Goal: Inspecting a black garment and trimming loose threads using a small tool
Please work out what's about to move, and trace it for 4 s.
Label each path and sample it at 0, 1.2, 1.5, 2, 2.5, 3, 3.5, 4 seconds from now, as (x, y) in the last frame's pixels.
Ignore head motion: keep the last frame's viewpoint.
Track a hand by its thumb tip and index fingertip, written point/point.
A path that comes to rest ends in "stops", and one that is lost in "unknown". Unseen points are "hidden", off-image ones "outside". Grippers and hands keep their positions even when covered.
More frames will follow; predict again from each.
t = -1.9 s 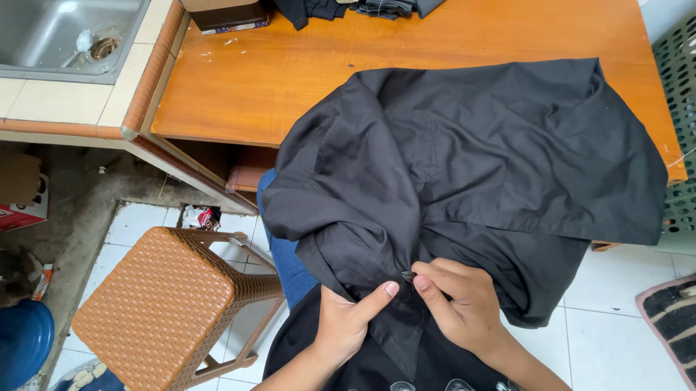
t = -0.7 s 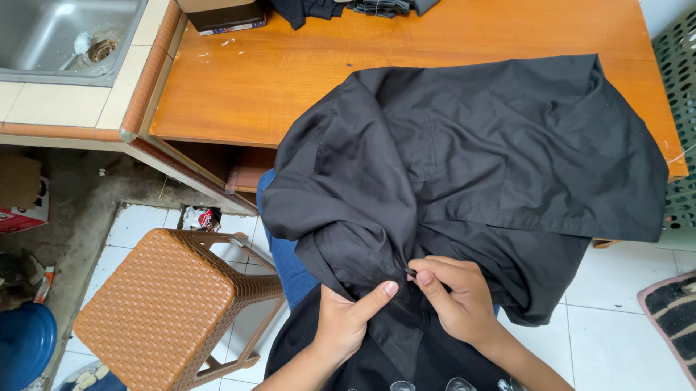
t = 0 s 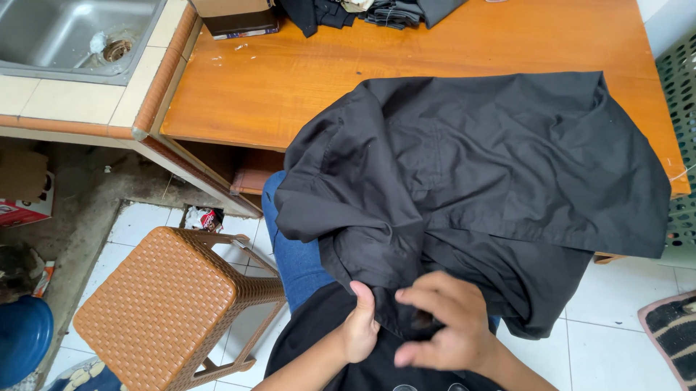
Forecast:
black collared shirt: (462, 201) (461, 186) (516, 165) (507, 178) (477, 181) (482, 191) (490, 200) (480, 204)
small black thread snips: (424, 320) (419, 341) (433, 311) (527, 191) (631, 158) (398, 298) (449, 351) (472, 312)
left hand: (356, 287)/(424, 288) (336, 174)/(306, 154) (515, 151)/(524, 112) (388, 181)/(397, 155) (356, 208)/(336, 172) (355, 238)/(371, 201) (357, 218)/(369, 216) (275, 221)/(337, 204)
right hand: (400, 364)/(400, 293) (408, 322)/(428, 330) (408, 301)/(412, 291) (494, 186)/(529, 204) (581, 137)/(604, 166) (368, 277)/(403, 287) (425, 319)/(448, 345) (467, 312)/(477, 315)

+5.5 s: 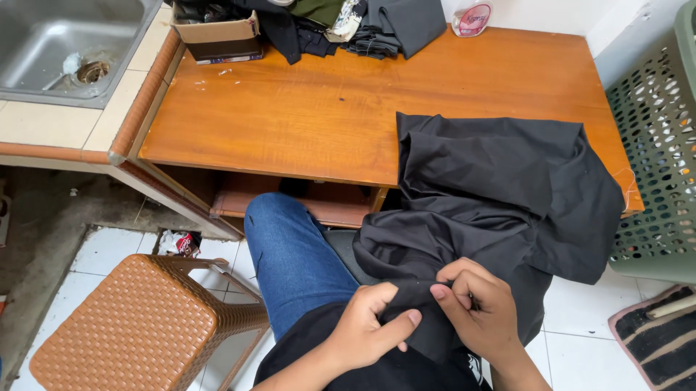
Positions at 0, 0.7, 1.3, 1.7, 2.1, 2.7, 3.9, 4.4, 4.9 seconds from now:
black collared shirt: (484, 223) (509, 226) (503, 229) (502, 225) (501, 222) (496, 221) (494, 217) stops
small black thread snips: (474, 304) (491, 360) (454, 339) (520, 307) (466, 312) (439, 296) (434, 294) (432, 293) (431, 301)
left hand: (419, 311)/(405, 322) (427, 305)/(419, 330) (416, 300)/(402, 324) (420, 306)/(409, 328) (421, 309)/(414, 331) (421, 308)/(408, 330) (419, 302)/(396, 330) (418, 302)/(416, 316) (416, 303)/(424, 297)
right hand: (437, 285)/(472, 308) (431, 312)/(478, 341) (440, 291)/(455, 322) (480, 290)/(502, 312) (444, 305)/(442, 293) (436, 301)/(440, 290) (430, 300)/(440, 287) (429, 299)/(439, 286) (427, 306)/(437, 291)

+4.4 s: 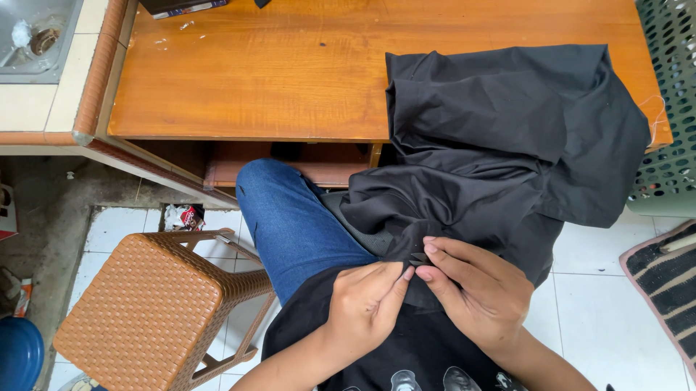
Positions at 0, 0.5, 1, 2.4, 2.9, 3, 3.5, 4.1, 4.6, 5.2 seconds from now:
small black thread snips: (424, 260) (424, 268) (421, 264) (469, 240) (512, 255) (475, 258) (447, 291) (436, 290) (431, 303) (464, 273)
left hand: (408, 271)/(407, 285) (406, 272)/(415, 265) (403, 274)/(404, 285) (405, 263)/(374, 285) (384, 263)/(398, 250) (388, 265)/(399, 249) (378, 269)/(410, 248) (388, 265)/(392, 284) (369, 232)/(355, 260) (359, 246)/(339, 259)
right hand: (421, 266)/(431, 252) (419, 273)/(430, 257) (420, 271)/(425, 259) (438, 233)/(431, 218) (493, 257)/(462, 251) (438, 245)/(441, 218) (396, 295)/(415, 286) (390, 284)/(403, 259) (416, 267)/(402, 282) (430, 269)/(429, 269)

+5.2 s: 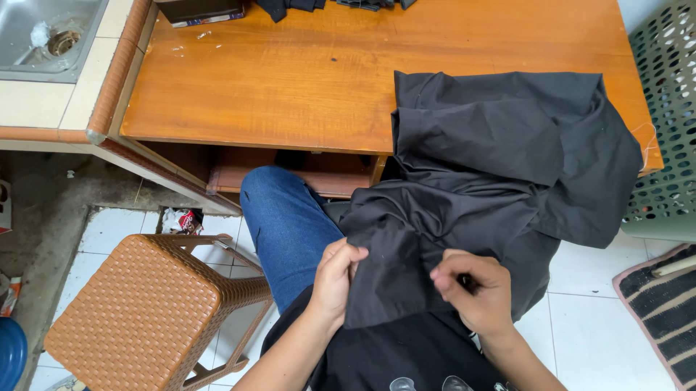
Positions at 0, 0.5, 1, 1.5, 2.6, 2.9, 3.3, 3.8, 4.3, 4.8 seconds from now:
small black thread snips: (468, 282) (465, 260) (456, 262) (444, 277) (462, 268) (473, 265) (429, 266) hidden hidden hidden
left hand: (364, 253)/(344, 265) (375, 270)/(383, 276) (367, 249)/(356, 265) (374, 259)/(386, 246) (395, 270)/(380, 277) (395, 272)/(371, 285) (408, 281)/(410, 272) (410, 280)/(412, 274) (411, 279)/(412, 273) (398, 264)/(410, 265)
right hand: (435, 277)/(434, 277) (440, 243)/(432, 242) (423, 255)/(431, 253) (409, 264)/(410, 256) (431, 265)/(428, 267) (433, 264)/(431, 246) (439, 257)/(427, 265) (425, 257)/(433, 279) (424, 258)/(438, 282) (448, 252)/(429, 273)

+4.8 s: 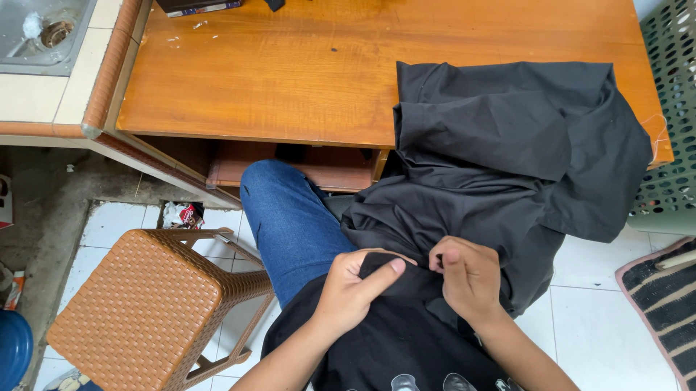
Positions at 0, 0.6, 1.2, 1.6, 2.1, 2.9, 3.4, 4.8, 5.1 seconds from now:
small black thread snips: hidden (504, 232) (517, 240) (463, 277) (454, 276) (427, 250) (423, 250) stops
left hand: (402, 262)/(414, 263) (406, 264)/(378, 281) (408, 261)/(415, 261) (422, 269)/(436, 257) (420, 262)/(429, 260) (408, 254)/(412, 249) stops
right hand: (453, 250)/(433, 270) (478, 221)/(473, 222) (497, 214)/(504, 211) (434, 260)/(426, 253) (433, 254)/(428, 257) (424, 259)/(433, 248) (420, 258)/(432, 253) stops

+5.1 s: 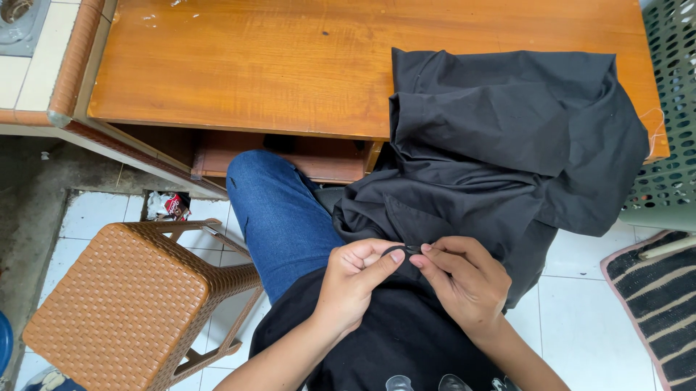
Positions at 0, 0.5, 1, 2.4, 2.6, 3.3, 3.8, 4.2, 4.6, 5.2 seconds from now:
black collared shirt: (489, 174) (490, 173) (489, 173) (499, 200) (476, 201) (474, 194) (445, 151) (452, 127) (442, 104) (441, 115)
small black thread snips: (416, 250) (418, 250) (418, 252) (632, 233) (593, 236) outside (592, 20) (546, 52) (535, 57) (551, 61)
left hand: (400, 254)/(405, 250) (401, 254)/(406, 249) (400, 253)/(404, 248) (324, 172)/(327, 166) (264, 157)/(267, 152) (224, 120)/(223, 119) (253, 47)/(249, 52) (281, 47)/(255, 31) (431, 50)/(431, 37) (398, 56)/(408, 60)
right hand: (416, 254)/(426, 257) (414, 254)/(427, 255) (413, 254)/(428, 255) (566, 250)/(635, 242) (564, 243)/(607, 237) (667, 112)/outside (573, 12)/(604, 24) (536, 41)/(549, 52) (523, 41)/(542, 55) (531, 47)/(553, 58)

